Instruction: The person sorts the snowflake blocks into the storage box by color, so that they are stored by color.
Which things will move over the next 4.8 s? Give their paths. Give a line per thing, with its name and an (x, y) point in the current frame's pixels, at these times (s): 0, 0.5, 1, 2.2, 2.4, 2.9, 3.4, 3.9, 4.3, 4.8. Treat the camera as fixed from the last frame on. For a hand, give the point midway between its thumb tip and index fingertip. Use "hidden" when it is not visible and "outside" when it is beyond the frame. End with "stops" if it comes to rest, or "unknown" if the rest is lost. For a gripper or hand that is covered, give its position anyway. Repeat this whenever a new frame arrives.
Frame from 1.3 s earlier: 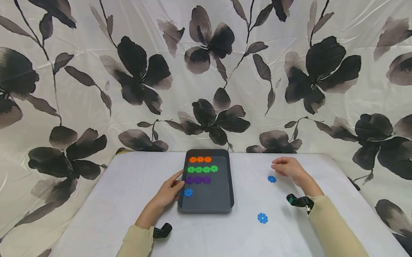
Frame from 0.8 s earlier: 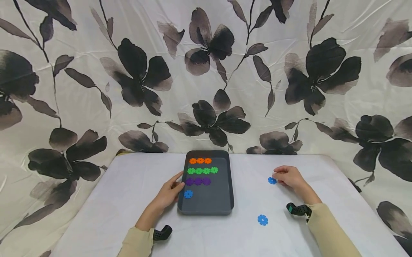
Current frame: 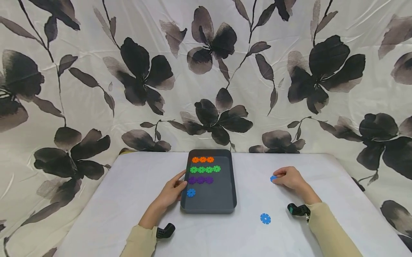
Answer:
blue snowflake block: (274, 178) (272, 178) (256, 178) (215, 180) (210, 182) (203, 183) (201, 187) (200, 191) stops
right hand: (266, 177) (263, 177) (249, 176) (208, 177) (203, 179) (196, 180) (194, 184) (195, 189) stops

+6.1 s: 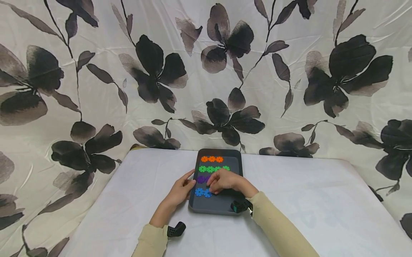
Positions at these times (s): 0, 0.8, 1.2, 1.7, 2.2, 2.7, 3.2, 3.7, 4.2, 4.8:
blue snowflake block: hidden (275, 223) (275, 223) (275, 223) (275, 223) (275, 222) (268, 221) (257, 207) (237, 189) (223, 178)
right hand: (203, 187) (226, 174) (248, 180) (264, 205) (268, 220) (265, 221) (257, 219) (250, 203) (231, 185) (216, 176)

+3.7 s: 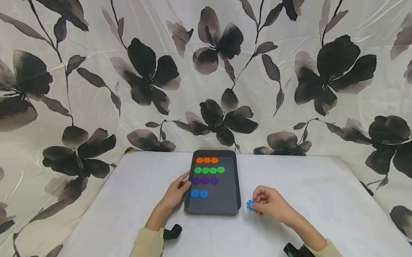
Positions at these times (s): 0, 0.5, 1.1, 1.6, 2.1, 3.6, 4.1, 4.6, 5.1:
blue snowflake block: (251, 206) (232, 188) (217, 178) (213, 179) (212, 181) (212, 190) stops
right hand: (245, 202) (226, 185) (211, 176) (207, 175) (205, 177) (206, 186) stops

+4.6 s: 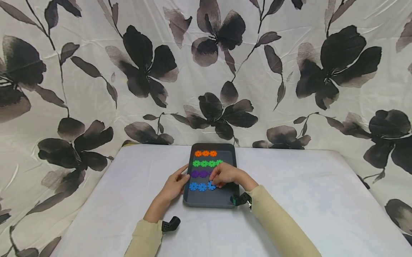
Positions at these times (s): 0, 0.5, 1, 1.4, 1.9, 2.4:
right hand: (206, 182) (206, 182) (206, 182) (206, 182) (205, 181) (211, 171)

